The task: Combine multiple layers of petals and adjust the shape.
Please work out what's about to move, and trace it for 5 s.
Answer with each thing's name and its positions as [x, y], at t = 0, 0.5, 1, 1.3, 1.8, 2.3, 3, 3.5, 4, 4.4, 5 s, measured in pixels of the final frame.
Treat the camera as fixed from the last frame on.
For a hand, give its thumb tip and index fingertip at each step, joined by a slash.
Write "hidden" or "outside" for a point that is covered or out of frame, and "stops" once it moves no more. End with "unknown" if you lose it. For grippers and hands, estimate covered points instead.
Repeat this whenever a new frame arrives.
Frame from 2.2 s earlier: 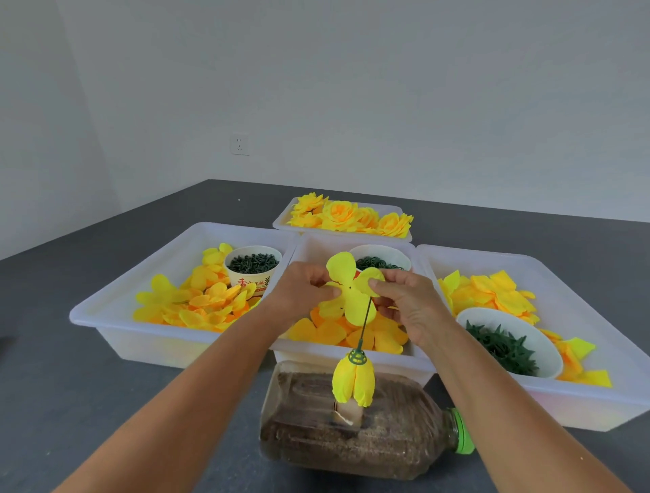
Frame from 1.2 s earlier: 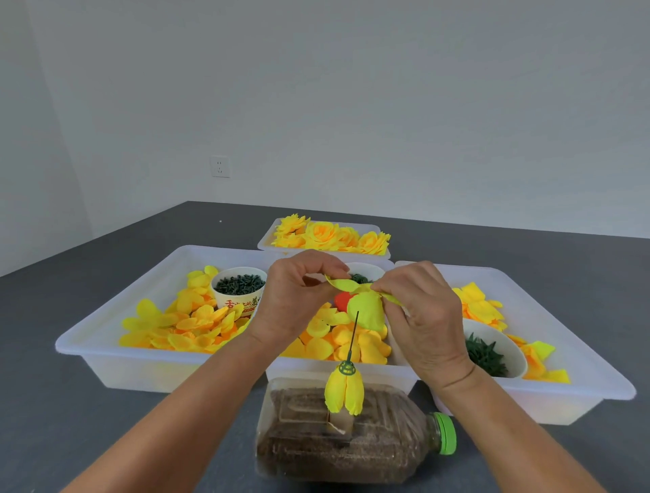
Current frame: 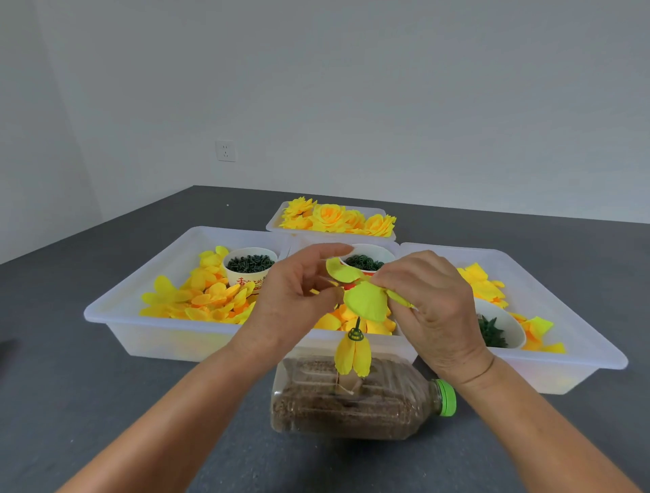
yellow rounded four-lobed petal layer: [366, 289] [357, 284] [369, 269] [367, 277] [366, 282] [363, 302] [360, 326] [358, 333] [357, 350] stops
left hand: [342, 288]/[356, 252] [351, 277]/[352, 258] [370, 294]/[366, 296] [370, 292]/[371, 295] [370, 293]/[372, 296] [335, 287]/[348, 274] [323, 314]/[342, 308] [337, 310]/[345, 314] [342, 323]/[347, 329] [342, 323]/[346, 328] [333, 325]/[346, 329]
right hand: [387, 279]/[375, 277] [373, 279]/[364, 272] [372, 274]/[373, 273] [368, 284]/[364, 280] [368, 287]/[366, 277] [375, 291]/[368, 294] [378, 304]/[369, 315] [373, 311]/[368, 317] [371, 321]/[365, 328] [373, 325]/[366, 331] [374, 337]/[364, 336]

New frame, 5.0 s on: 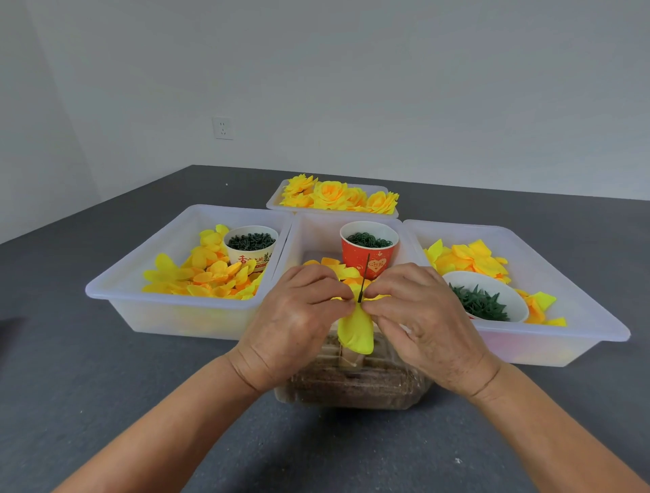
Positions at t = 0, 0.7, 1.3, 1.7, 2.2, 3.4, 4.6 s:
yellow rounded four-lobed petal layer: hidden hidden hidden hidden [329, 262] [396, 234] [371, 228]
left hand: [336, 298]/[350, 303] [368, 298]/[361, 300] [366, 299]/[363, 302] [366, 300]/[361, 304] [370, 300]/[363, 304] [365, 302]/[365, 303] [355, 223]/[361, 219]
right hand: [377, 311]/[367, 309] [385, 305]/[372, 301] [390, 269]/[384, 266] [340, 277]/[334, 258] [342, 258]/[343, 262] [404, 240]/[380, 235] [406, 200]/[383, 210]

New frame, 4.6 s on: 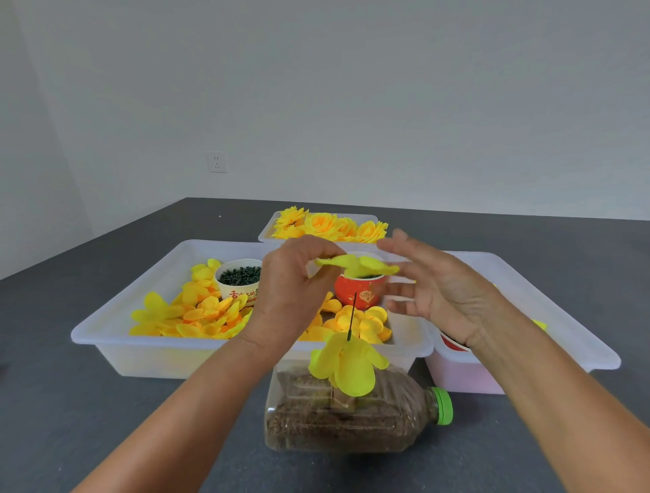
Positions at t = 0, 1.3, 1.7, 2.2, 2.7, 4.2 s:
yellow rounded four-lobed petal layer: [356, 265] [359, 288] [356, 295] [351, 314] [352, 328] [353, 353]
left hand: [341, 261]/[347, 257] [349, 278]/[352, 279] [346, 291]/[349, 287] [340, 315]/[347, 301] [339, 326]/[346, 297] [327, 348]/[342, 335]
right hand: [387, 240]/[368, 246] [361, 291]/[359, 286] [355, 301]/[354, 294] [359, 308]/[357, 306] [367, 323]/[363, 315] [370, 346]/[358, 334]

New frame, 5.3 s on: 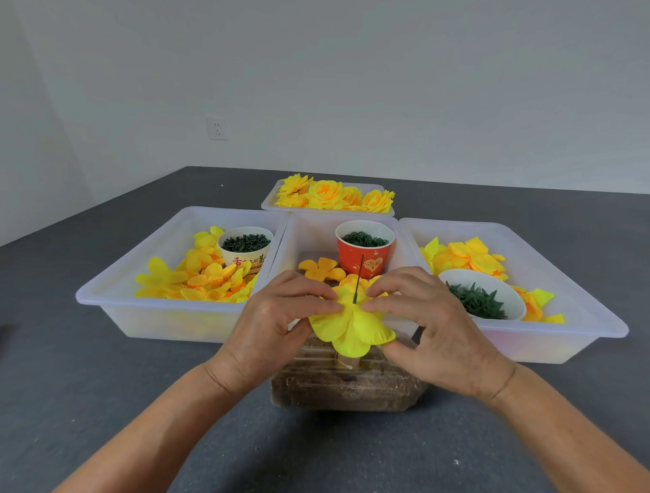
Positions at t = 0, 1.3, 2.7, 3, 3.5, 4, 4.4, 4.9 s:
yellow pointed four-lobed petal layer: [433, 251] [433, 251] [433, 251] [434, 250] [451, 237] [439, 225] [405, 234] [392, 233]
left hand: [318, 315]/[338, 304] [371, 292]/[366, 294] [368, 304]/[356, 306] [366, 304]/[355, 306] [366, 304]/[354, 307] [368, 304]/[357, 308] stops
right hand: [377, 335]/[359, 307] [345, 312]/[355, 304] [441, 239]/[462, 260] [448, 258]/[452, 262] [458, 242]/[471, 239] [441, 229]/[448, 221] [402, 237]/[402, 230] [386, 247]/[396, 227]

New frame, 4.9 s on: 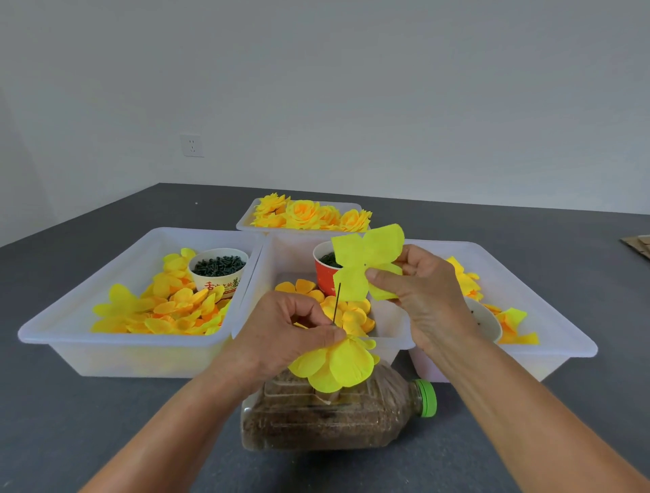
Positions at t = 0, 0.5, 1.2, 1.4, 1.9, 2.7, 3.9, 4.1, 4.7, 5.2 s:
yellow pointed four-lobed petal layer: [368, 262] [336, 275] [331, 301] [331, 308] [332, 315] [330, 332] [326, 342] stops
left hand: [345, 332]/[336, 337] [344, 335]/[335, 336] [343, 333]/[345, 321] [343, 334]/[347, 323] [342, 336]/[345, 329] [313, 337]/[312, 314] [304, 323]/[324, 310] [305, 322]/[323, 312] [305, 324]/[321, 319] [316, 339]/[332, 310]
right hand: [363, 273]/[372, 253] [342, 278]/[341, 272] [349, 300]/[336, 287] [354, 300]/[340, 290] [358, 305]/[338, 297] [345, 322]/[331, 318] [354, 327]/[336, 317] [352, 326]/[337, 321] [355, 328]/[340, 322] [345, 331]/[333, 323]

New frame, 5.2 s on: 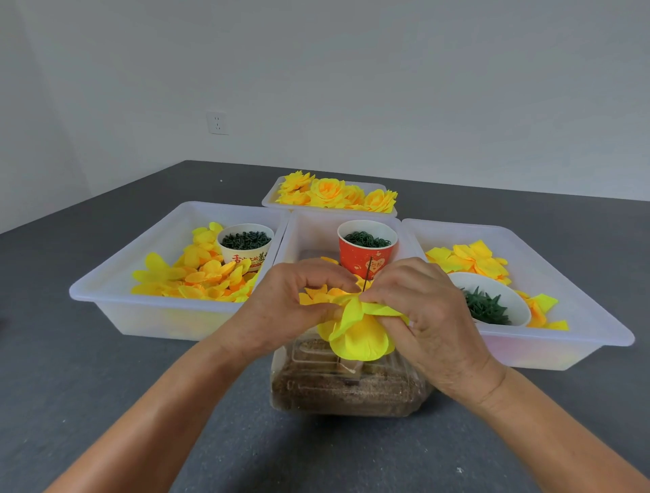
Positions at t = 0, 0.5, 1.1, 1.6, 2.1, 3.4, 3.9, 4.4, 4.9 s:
yellow pointed four-lobed petal layer: [360, 310] [356, 307] [352, 303] [348, 303] [346, 316] [361, 327] stops
left hand: [344, 310]/[362, 282] [340, 325]/[354, 283] [334, 279]/[348, 274] [349, 280]/[346, 265] [348, 303]/[355, 286] [372, 304]/[363, 299] [370, 308]/[365, 310] stops
right hand: [373, 304]/[362, 296] [366, 306]/[361, 295] [371, 309]/[360, 300] [375, 302]/[363, 298] [364, 327]/[364, 322] [357, 314]/[358, 306] [361, 315]/[369, 310] [447, 273]/[446, 263] [461, 259]/[463, 260]

